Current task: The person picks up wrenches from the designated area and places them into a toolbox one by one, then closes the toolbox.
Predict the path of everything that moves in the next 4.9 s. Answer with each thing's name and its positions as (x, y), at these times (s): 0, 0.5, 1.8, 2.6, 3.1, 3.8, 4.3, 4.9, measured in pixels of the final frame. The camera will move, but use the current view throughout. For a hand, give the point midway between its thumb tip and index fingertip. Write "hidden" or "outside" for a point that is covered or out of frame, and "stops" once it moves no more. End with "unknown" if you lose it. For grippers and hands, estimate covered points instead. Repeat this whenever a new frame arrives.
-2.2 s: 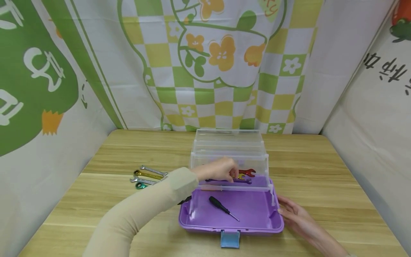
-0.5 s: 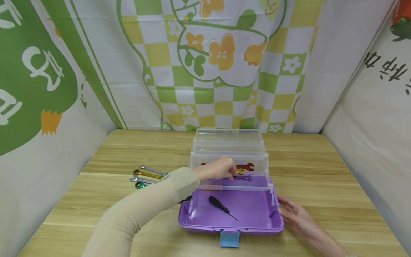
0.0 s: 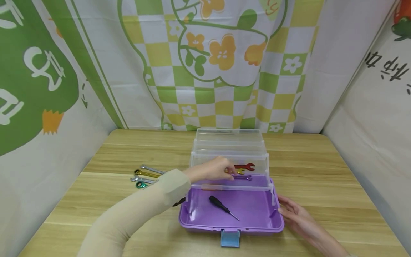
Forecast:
teal green wrench: (141, 185) (141, 185) (141, 185) (141, 185) (161, 190) stops
left hand: (229, 177) (222, 175) (180, 178) (161, 186) (156, 188) stops

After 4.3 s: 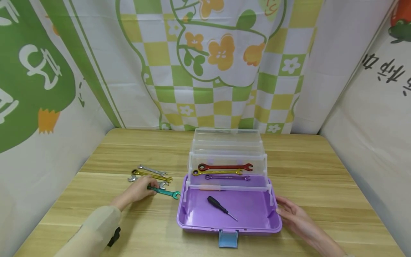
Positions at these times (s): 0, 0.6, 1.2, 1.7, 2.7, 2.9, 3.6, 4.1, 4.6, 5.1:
teal green wrench: (159, 191) (159, 192) (158, 194) (158, 194) (156, 186) (157, 185) (169, 176) (187, 169) (207, 166) (222, 171)
left hand: (153, 189) (152, 190) (151, 192) (150, 192) (148, 187) (148, 185) (159, 178) (177, 171) (196, 168) (212, 171)

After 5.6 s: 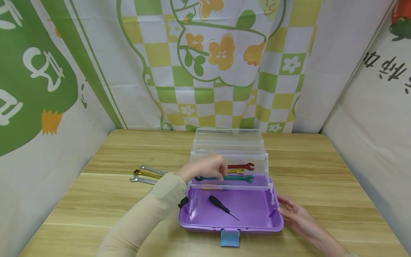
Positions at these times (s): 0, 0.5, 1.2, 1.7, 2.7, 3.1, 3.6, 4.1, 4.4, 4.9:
left hand: (218, 178) (219, 181) (219, 183) (219, 183) (218, 177) (210, 174) (196, 172) (179, 176) (171, 179) (160, 181)

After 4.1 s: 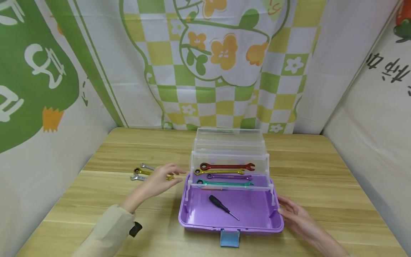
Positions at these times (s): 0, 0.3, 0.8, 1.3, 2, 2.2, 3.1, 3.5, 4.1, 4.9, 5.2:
silver open-end wrench: (143, 179) (143, 179) (143, 179) (151, 181) (153, 180) (154, 181) (155, 183) (155, 185) (155, 185) (161, 169) (169, 160)
left hand: (179, 175) (171, 178) (160, 180) (154, 181) (154, 181) (154, 181) (152, 183) (150, 185) (151, 186) (157, 170) (164, 163)

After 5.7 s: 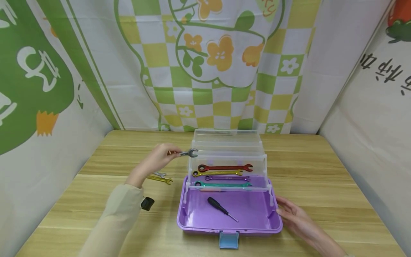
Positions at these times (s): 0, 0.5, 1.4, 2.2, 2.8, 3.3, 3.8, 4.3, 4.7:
silver open-end wrench: (179, 154) (195, 146) (218, 143) (227, 148) (228, 153) (226, 154) (225, 154) (221, 155) (221, 155)
left hand: (177, 154) (192, 145) (214, 141) (223, 148) (224, 152) (224, 153) (223, 153) (221, 149) (214, 146)

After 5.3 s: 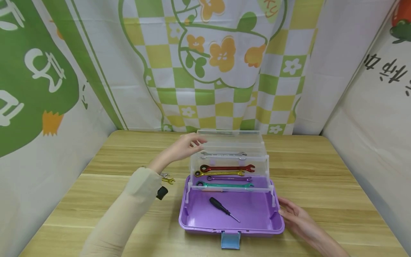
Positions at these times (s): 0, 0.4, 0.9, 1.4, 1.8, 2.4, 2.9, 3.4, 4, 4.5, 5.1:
gold ratchet wrench: (165, 180) (165, 180) (165, 180) (165, 180) (165, 180) (156, 177) stops
left hand: (200, 145) (185, 150) (171, 159) (160, 169) (156, 172) (154, 177) (154, 177) (155, 177) (153, 178) stops

